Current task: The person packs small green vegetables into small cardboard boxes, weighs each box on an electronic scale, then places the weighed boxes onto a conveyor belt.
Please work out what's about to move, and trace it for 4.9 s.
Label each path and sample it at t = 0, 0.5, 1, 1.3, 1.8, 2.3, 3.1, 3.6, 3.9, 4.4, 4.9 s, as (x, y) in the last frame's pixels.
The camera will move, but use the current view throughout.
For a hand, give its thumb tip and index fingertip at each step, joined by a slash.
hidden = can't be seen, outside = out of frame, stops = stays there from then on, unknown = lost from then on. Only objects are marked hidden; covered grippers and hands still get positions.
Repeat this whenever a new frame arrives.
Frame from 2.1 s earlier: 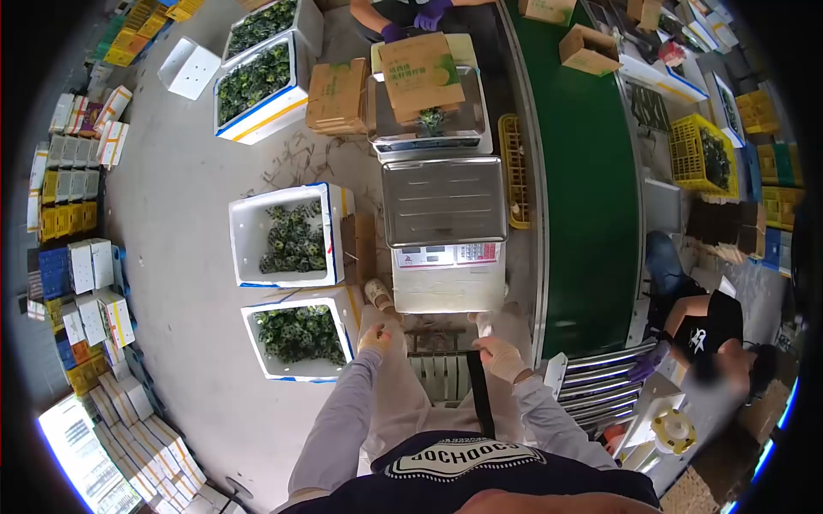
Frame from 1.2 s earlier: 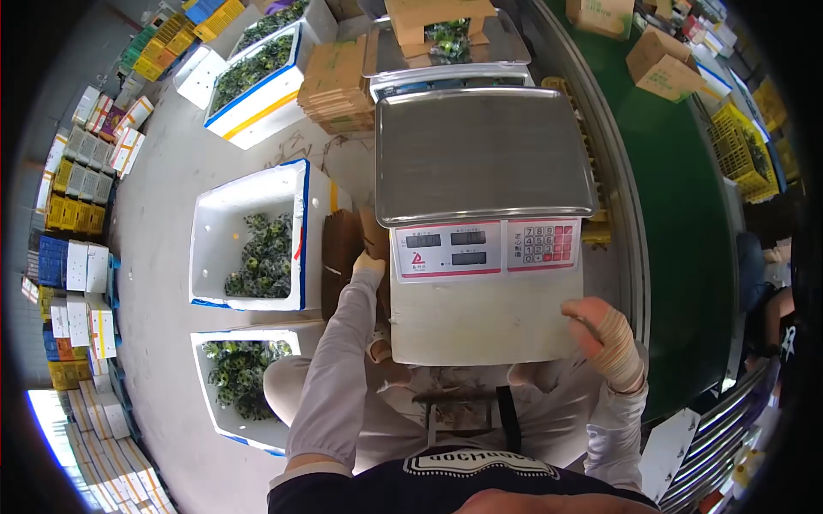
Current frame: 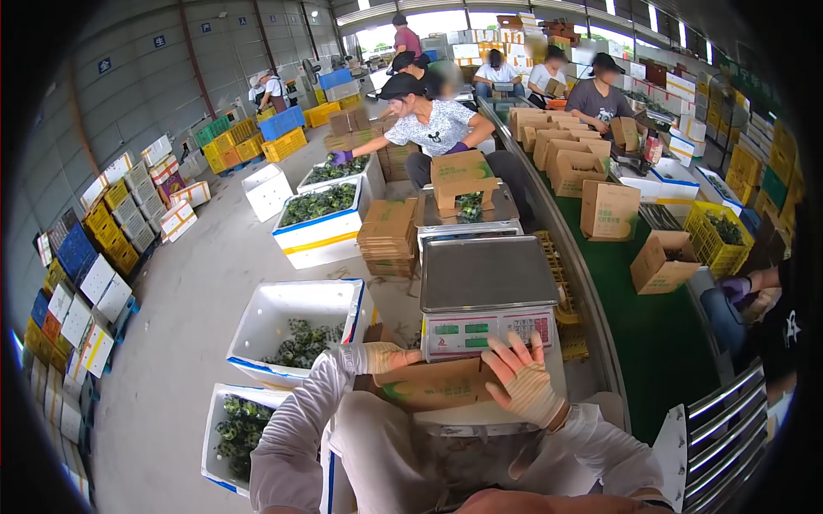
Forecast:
brown cardboard box with green print: (435, 383) (450, 380) (457, 376) (432, 397) (429, 389) (440, 383) (327, 331) (376, 341) hidden hidden hidden
handful of plastic-wrapped green limes: hidden hidden hidden hidden hidden (270, 440) (331, 390) (387, 340) hidden hidden hidden
handful of plastic-wrapped green limes: hidden hidden hidden hidden hidden hidden hidden hidden (242, 408) (284, 413) (274, 427)
left hand: (426, 359)/(422, 371) (419, 346)/(422, 312) (451, 356)/(427, 318) (434, 356)/(430, 346) (294, 444)/(260, 429) (294, 448)/(272, 434) (310, 368)/(287, 337) (224, 399)/(218, 399) (235, 403)/(231, 403) (292, 417)/(280, 407) (264, 423)/(274, 420)
right hand: (492, 388)/(487, 356) (478, 436)/(484, 410) (476, 412)/(469, 377) (456, 419)/(447, 354) (466, 414)/(445, 356) (475, 401)/(460, 344) (373, 324)/(362, 324) (414, 344)/(397, 344) unknown

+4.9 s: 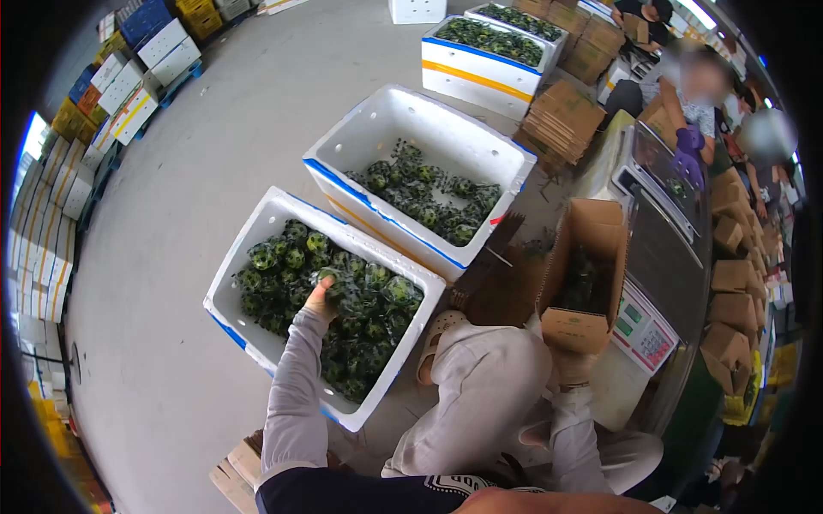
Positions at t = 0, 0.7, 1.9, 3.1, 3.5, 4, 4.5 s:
brown cardboard box with green print: hidden (582, 354) (616, 379) (687, 274) (692, 283) (699, 296) (699, 296)
handful of plastic-wrapped green limes: (338, 285) (624, 349) hidden hidden hidden hidden hidden
left hand: (329, 277)/(341, 273) (599, 388)/(625, 358) (611, 387)/(630, 372) (664, 230)/(654, 234) (666, 236)/(658, 234) (674, 221)/(660, 211) (695, 254)/(690, 231)

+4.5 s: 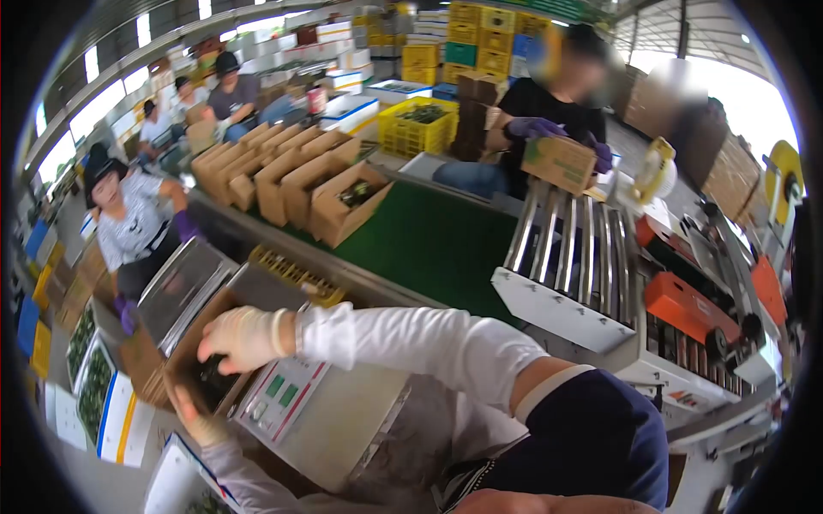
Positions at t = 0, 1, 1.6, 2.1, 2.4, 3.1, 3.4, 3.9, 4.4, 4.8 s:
brown cardboard box with green print: (219, 360) (219, 360) (219, 360) (219, 360) (219, 360) (245, 372) (214, 335) (219, 337) (225, 324) (227, 322)
taped cardboard box with a torn hole: hidden (401, 259) (381, 254) (368, 280) (346, 384) (358, 397) stops
left hand: (176, 388)/(172, 363) (172, 391)/(174, 366) (166, 398)/(164, 377) (157, 410)/(156, 389) (156, 407)/(156, 386) (198, 382)/(197, 365) (150, 322)/(161, 329) (149, 343)/(168, 345) outside outside
right hand: (225, 368)/(208, 355) (297, 510)/(271, 504) (378, 266)/(381, 231) (364, 292)/(363, 269) (355, 416)/(341, 385) (267, 345)/(253, 310) (199, 278)/(198, 280) (202, 280)/(203, 285) (214, 307)/(203, 303) (190, 316)/(204, 313)

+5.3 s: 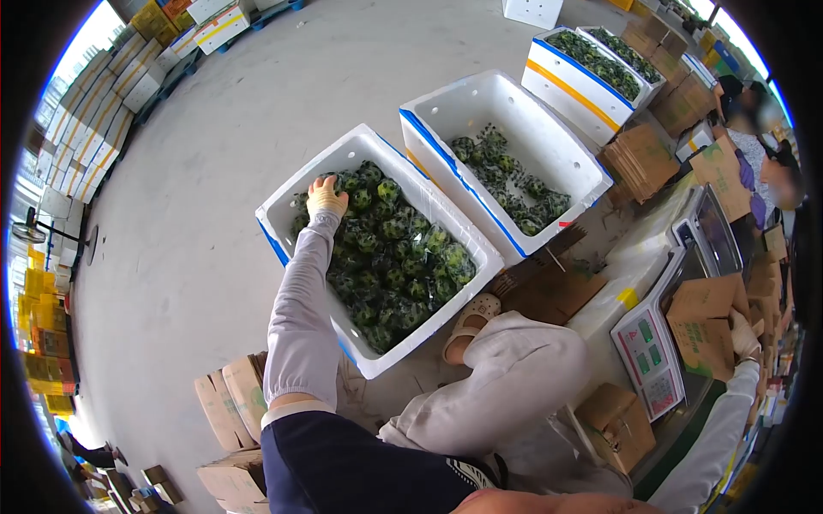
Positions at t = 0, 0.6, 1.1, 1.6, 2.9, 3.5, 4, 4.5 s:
plastic-wrapped green lime: hidden hidden hidden (407, 287) (497, 247) hidden hidden hidden
plastic-wrapped green lime: hidden (755, 322) (730, 331) hidden (735, 341) (765, 420) (751, 411) (748, 412)
left hand: (347, 196)/(337, 178) (362, 239)/(342, 218) (411, 330)/(421, 298) (416, 295)/(409, 282) (489, 231)/(506, 229) (729, 338)/(744, 320) (737, 322)/(745, 308) (757, 310)/(760, 296)
right hand: (716, 330)/(721, 304) (753, 341)/(771, 308) (720, 346)/(733, 318) (726, 317)/(717, 318) (731, 333)/(729, 324) unknown

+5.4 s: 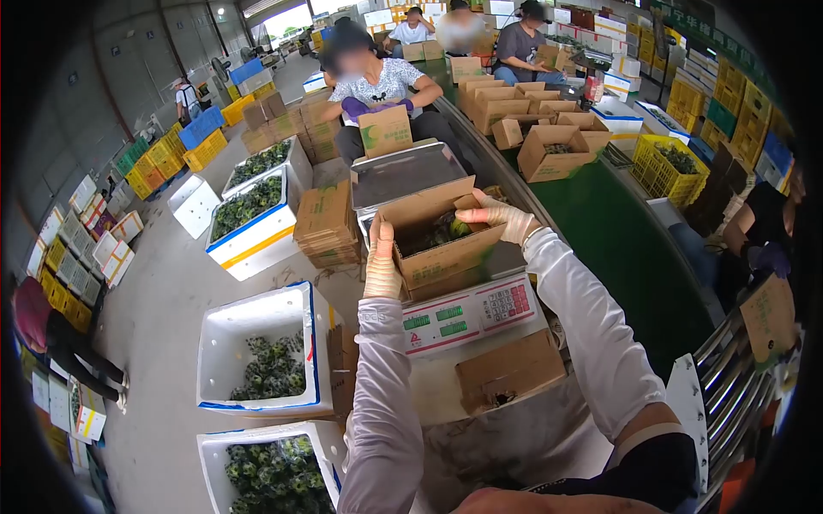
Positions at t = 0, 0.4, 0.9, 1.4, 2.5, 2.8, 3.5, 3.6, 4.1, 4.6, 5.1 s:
brown cardboard box with green print: (440, 238) (436, 238) (450, 235) (450, 233) (440, 242) (437, 242) (446, 239) (453, 242) (567, 246) (597, 273) (657, 289)
left hand: (386, 224)/(382, 209) (399, 226)/(382, 214) (397, 221)/(389, 212) (393, 224)/(386, 214) (394, 222)/(395, 213) (380, 235)/(391, 215) (412, 239)/(410, 231) (414, 234)/(426, 229) (525, 229)/(547, 225) (557, 254)/(571, 241) (649, 272)/(645, 272)
right hand: (462, 215)/(457, 197) (456, 206)/(457, 185) (468, 237)/(445, 214) (430, 218)/(418, 204) (470, 198)/(474, 177) (465, 196)/(457, 188) (521, 267)/(518, 243) (549, 308)/(545, 287) (608, 331)/(617, 311) (632, 322)/(652, 297) (610, 337)/(611, 322)

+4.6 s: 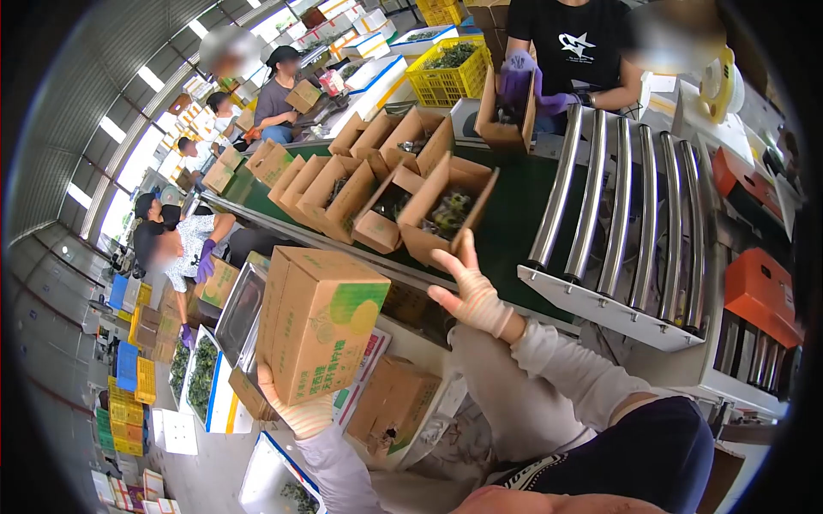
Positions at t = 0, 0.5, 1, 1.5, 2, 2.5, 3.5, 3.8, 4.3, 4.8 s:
brown cardboard box with green print: (321, 324) (434, 241) (488, 243) (488, 243) (488, 243) hidden hidden hidden hidden hidden
taped cardboard box with a torn hole: (392, 409) (392, 409) (392, 409) (382, 409) (378, 417) (363, 423) (368, 415) (370, 411) (374, 417) (392, 406)
wooden-handled knife: hidden hidden hidden hidden hidden hidden (340, 305) (349, 355) (348, 359) (371, 331)
left hand: (257, 364)/(277, 330) (378, 264)/(397, 250) (347, 324)/(334, 299) (338, 443)/(343, 436) (360, 450)/(371, 450) (341, 462)/(334, 450) (381, 446)/(371, 442) (391, 440)/(385, 437) (386, 439)/(374, 425) (352, 441)/(385, 416)
right hand: (433, 293)/(434, 253) (444, 309)/(439, 292) (493, 327)/(485, 312) (393, 392)/(375, 371) (396, 402)/(380, 377) (350, 309)/(340, 283) (336, 314)/(334, 297) (357, 364)/(349, 351) (359, 369)/(350, 356) (375, 338)/(374, 320)

